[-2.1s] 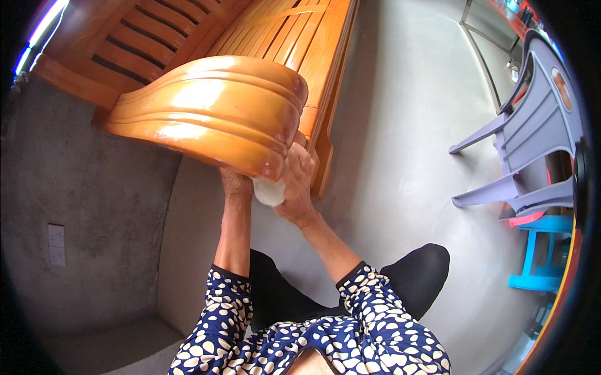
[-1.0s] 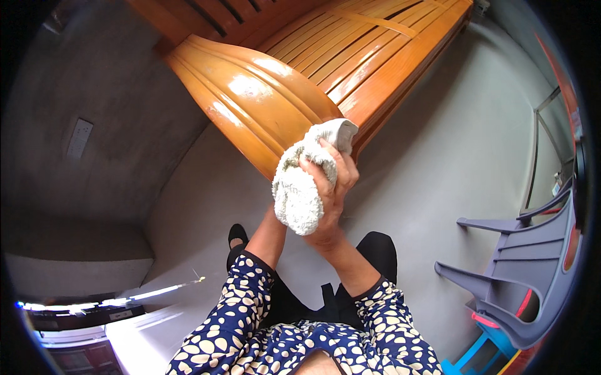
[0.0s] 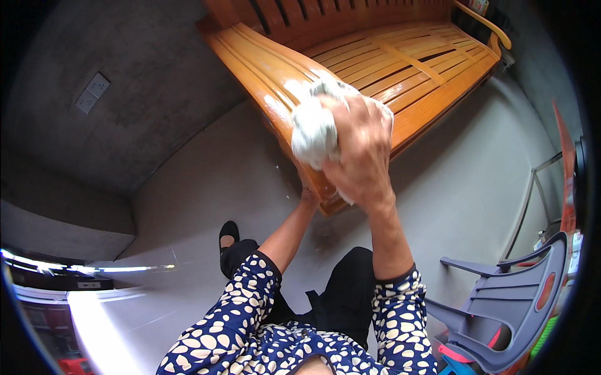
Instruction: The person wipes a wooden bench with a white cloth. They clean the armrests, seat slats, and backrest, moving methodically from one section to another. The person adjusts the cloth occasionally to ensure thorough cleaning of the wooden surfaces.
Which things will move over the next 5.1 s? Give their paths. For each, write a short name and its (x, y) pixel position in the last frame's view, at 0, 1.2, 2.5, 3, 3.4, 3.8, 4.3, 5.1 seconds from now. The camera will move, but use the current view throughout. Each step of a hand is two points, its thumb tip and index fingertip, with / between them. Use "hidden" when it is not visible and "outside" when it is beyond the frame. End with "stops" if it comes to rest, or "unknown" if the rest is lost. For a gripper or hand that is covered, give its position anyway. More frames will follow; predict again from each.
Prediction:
white cloth: (324, 122) (384, 115) (321, 86) (366, 167) (339, 172) (352, 138) (370, 147) (349, 188)
right hand: (319, 144)/(321, 102) (364, 122)/(379, 98) (322, 97)/(321, 60) (343, 160)/(368, 156) (318, 177)/(321, 163) (314, 150)/(336, 132) (355, 151)/(381, 141) (348, 189)/(359, 186)

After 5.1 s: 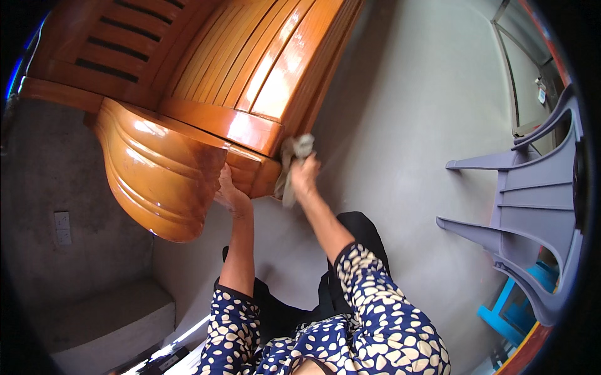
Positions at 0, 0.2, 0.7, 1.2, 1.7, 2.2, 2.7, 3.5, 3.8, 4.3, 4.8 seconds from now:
white cloth: (295, 157) (319, 97) (287, 153) (288, 139) (302, 125) (286, 187) (315, 160) (229, 165) (285, 160) (231, 177) (266, 123)
left hand: (222, 164)/(207, 157) (215, 173)/(202, 165) (214, 166)/(207, 157) (242, 170)/(201, 164) (252, 184)/(216, 162) (252, 186)/(216, 158) (251, 190)/(215, 163) (211, 186)/(223, 161) (208, 187)/(221, 158) (197, 189)/(214, 161) (224, 182)/(224, 162)
right hand: (294, 160)/(305, 148) (313, 99)/(332, 93) (286, 167)/(286, 156) (284, 157)/(285, 139) (303, 146)/(304, 137) (280, 204)/(285, 188) (306, 168)/(312, 160) (232, 184)/(237, 166) (273, 173)/(283, 156) (235, 185)/(235, 170) (264, 141)/(265, 123)

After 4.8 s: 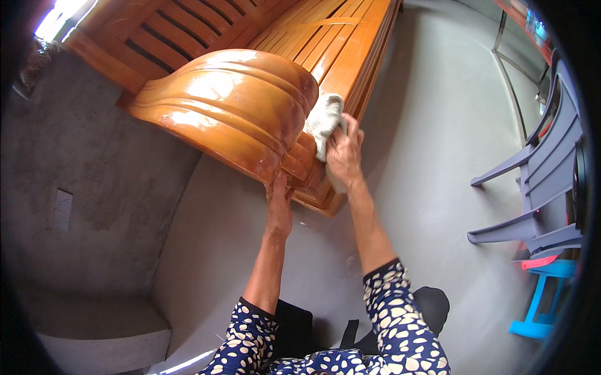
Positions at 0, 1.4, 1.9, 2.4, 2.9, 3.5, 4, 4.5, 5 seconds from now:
white cloth: (325, 119) (328, 97) (390, 68) (356, 128) (372, 78) (360, 134) (386, 75) (375, 73) (337, 177)
left hand: (277, 170)/(273, 159) (290, 182)/(283, 172) (267, 175)/(261, 171) (264, 173)/(240, 179) (346, 121)/(320, 92) (341, 121)/(317, 95) (341, 126)/(314, 100) (339, 114)/(315, 99) (340, 109)/(319, 96)
right hand: (320, 138)/(323, 120) (323, 117)/(323, 101) (392, 61)/(389, 60) (343, 135)/(350, 123) (361, 80)/(362, 76) (352, 129)/(354, 128) (377, 74)/(373, 73) (370, 69)/(367, 72) (321, 188)/(326, 169)

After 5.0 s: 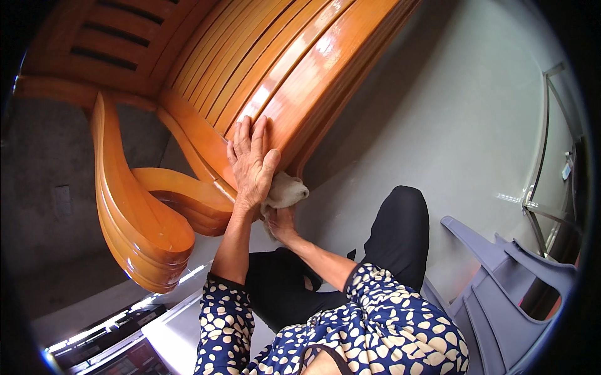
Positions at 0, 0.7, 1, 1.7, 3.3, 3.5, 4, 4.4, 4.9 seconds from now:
white cloth: (285, 192) (307, 142) (272, 87) (218, 140) (177, 114) (234, 44) (217, 99) (208, 162) (131, 109)
left hand: (280, 151)/(263, 120) (248, 149)/(238, 119) (263, 151)/(238, 121) (296, 212)/(262, 174) (117, 203)/(106, 173) (116, 208)/(105, 176) (115, 193)/(106, 167) (113, 194)/(104, 169) (119, 197)/(102, 161)
right hand: (266, 203)/(275, 182) (284, 162)/(294, 144) (281, 101)/(287, 89) (228, 134)/(212, 137) (180, 111)/(179, 110) (235, 39)/(236, 38) (222, 95)/(211, 99) (214, 174)/(201, 153) (112, 108)/(115, 102)

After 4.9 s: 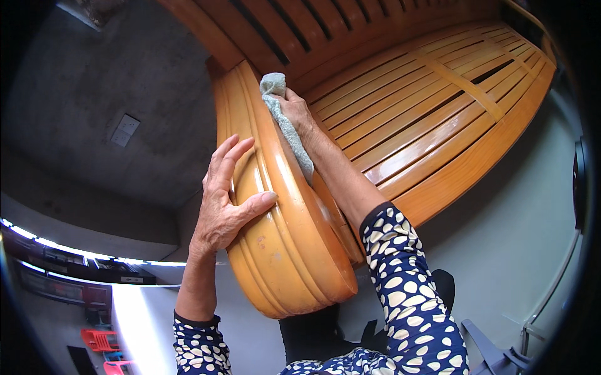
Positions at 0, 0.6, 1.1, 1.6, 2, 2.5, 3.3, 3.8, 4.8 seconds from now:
white cloth: (282, 108) (275, 238) (376, 205) (491, 138) (454, 182) (443, 191) (482, 170) (509, 137) (520, 126)
left hand: (275, 200)/(249, 142) (211, 162)/(233, 144) (244, 176)/(247, 149) (237, 176)/(238, 146) (233, 173)/(233, 145) (229, 173)/(231, 143) (245, 212)/(233, 157) (329, 124)/(299, 85) (487, 162)/(492, 137)
right hand: (266, 93)/(265, 88) (289, 281)/(273, 270) (377, 215)/(373, 205) (493, 134)/(497, 133) (456, 174)/(456, 178) (455, 182)/(455, 182) (474, 173)/(478, 170) (507, 139)/(509, 139) (519, 123)/(520, 125)

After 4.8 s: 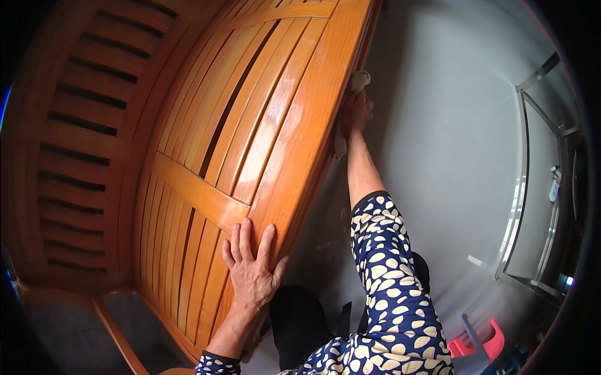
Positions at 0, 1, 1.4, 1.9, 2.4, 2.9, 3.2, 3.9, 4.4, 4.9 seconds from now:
white cloth: (355, 92) (246, 246) (246, 128) (212, 276) (203, 204) (174, 273) (177, 236) (168, 293) (190, 297) (213, 254)
left hand: (281, 259)/(269, 228) (221, 266)/(195, 251) (234, 291)/(203, 278) (204, 314)/(181, 298) (224, 306)/(194, 298) (218, 312)/(186, 306) (217, 315)/(186, 306) (211, 333)/(184, 319) (206, 333)/(183, 328) (224, 358)/(204, 350)
right hand: (350, 93)/(357, 87) (254, 258)/(237, 253) (245, 140)/(239, 123) (216, 287)/(199, 279) (202, 194)/(188, 184) (180, 279)/(173, 276) (177, 233)/(172, 230) (174, 297)/(168, 297) (193, 298)/(185, 295) (216, 255)/(201, 244)

